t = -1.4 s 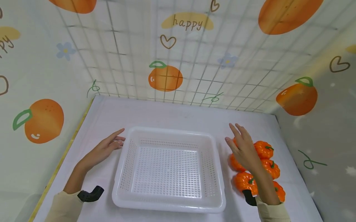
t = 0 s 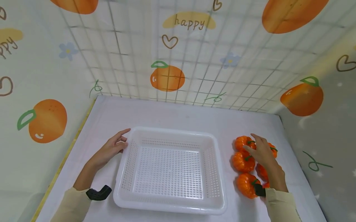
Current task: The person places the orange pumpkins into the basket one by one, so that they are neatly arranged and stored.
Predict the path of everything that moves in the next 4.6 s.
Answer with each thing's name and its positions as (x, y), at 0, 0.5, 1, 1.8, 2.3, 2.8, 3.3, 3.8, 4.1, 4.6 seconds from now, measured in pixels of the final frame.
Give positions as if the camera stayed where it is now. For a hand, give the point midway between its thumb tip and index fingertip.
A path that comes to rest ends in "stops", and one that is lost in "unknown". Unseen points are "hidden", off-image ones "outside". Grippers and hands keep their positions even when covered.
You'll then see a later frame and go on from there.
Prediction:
small orange pumpkin: (244, 144) (244, 144) (244, 144) (244, 145) (244, 143) (243, 138) (240, 134) (238, 131) (235, 128) (230, 126)
right hand: (256, 139) (252, 137) (250, 139) (249, 140) (249, 139) (249, 135) (247, 130) (244, 128) (241, 125) (236, 123)

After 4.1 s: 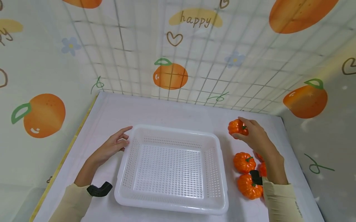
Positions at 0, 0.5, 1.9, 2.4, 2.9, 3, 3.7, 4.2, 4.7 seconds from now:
small orange pumpkin: (238, 129) (233, 126) (205, 127) (197, 128) (192, 127) (189, 127) (174, 130) (164, 135) (155, 142)
right hand: (244, 126) (239, 123) (212, 126) (205, 127) (199, 127) (197, 127) (183, 129) (174, 135) (164, 141)

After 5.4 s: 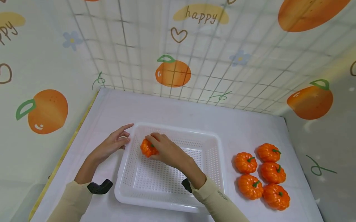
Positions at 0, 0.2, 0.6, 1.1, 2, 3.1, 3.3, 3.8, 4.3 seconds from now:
right hand: (160, 147) (160, 148) (159, 148) (158, 149) (158, 149) (165, 140) (170, 137) (183, 131) (205, 127)

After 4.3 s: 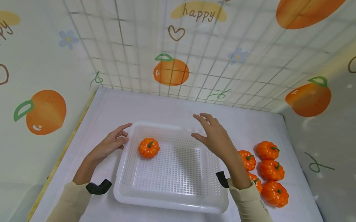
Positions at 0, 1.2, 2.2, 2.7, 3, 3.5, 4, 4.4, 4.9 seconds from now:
small orange pumpkin: (267, 150) (267, 150) (267, 150) (267, 150) (267, 150) (267, 150) (268, 149) (268, 146) (267, 140)
right hand: (204, 125) (256, 133) (274, 138) (274, 142) (272, 144) (271, 145) (273, 143) (273, 139) (272, 134)

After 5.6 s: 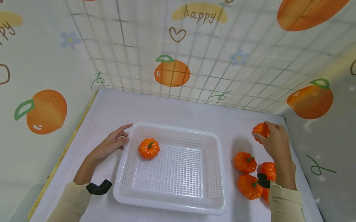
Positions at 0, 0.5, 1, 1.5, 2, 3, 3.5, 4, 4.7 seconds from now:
small orange pumpkin: (262, 133) (256, 129) (249, 127) (241, 127) (232, 126) (214, 129) (204, 132) (194, 134) (181, 142)
right hand: (268, 127) (261, 124) (253, 123) (246, 123) (237, 123) (219, 127) (209, 130) (199, 133) (186, 142)

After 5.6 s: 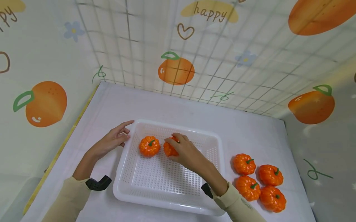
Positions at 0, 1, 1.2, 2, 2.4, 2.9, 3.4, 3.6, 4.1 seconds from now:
right hand: (179, 148) (177, 151) (177, 150) (178, 149) (182, 143) (202, 134) (234, 134) (245, 137) (257, 148)

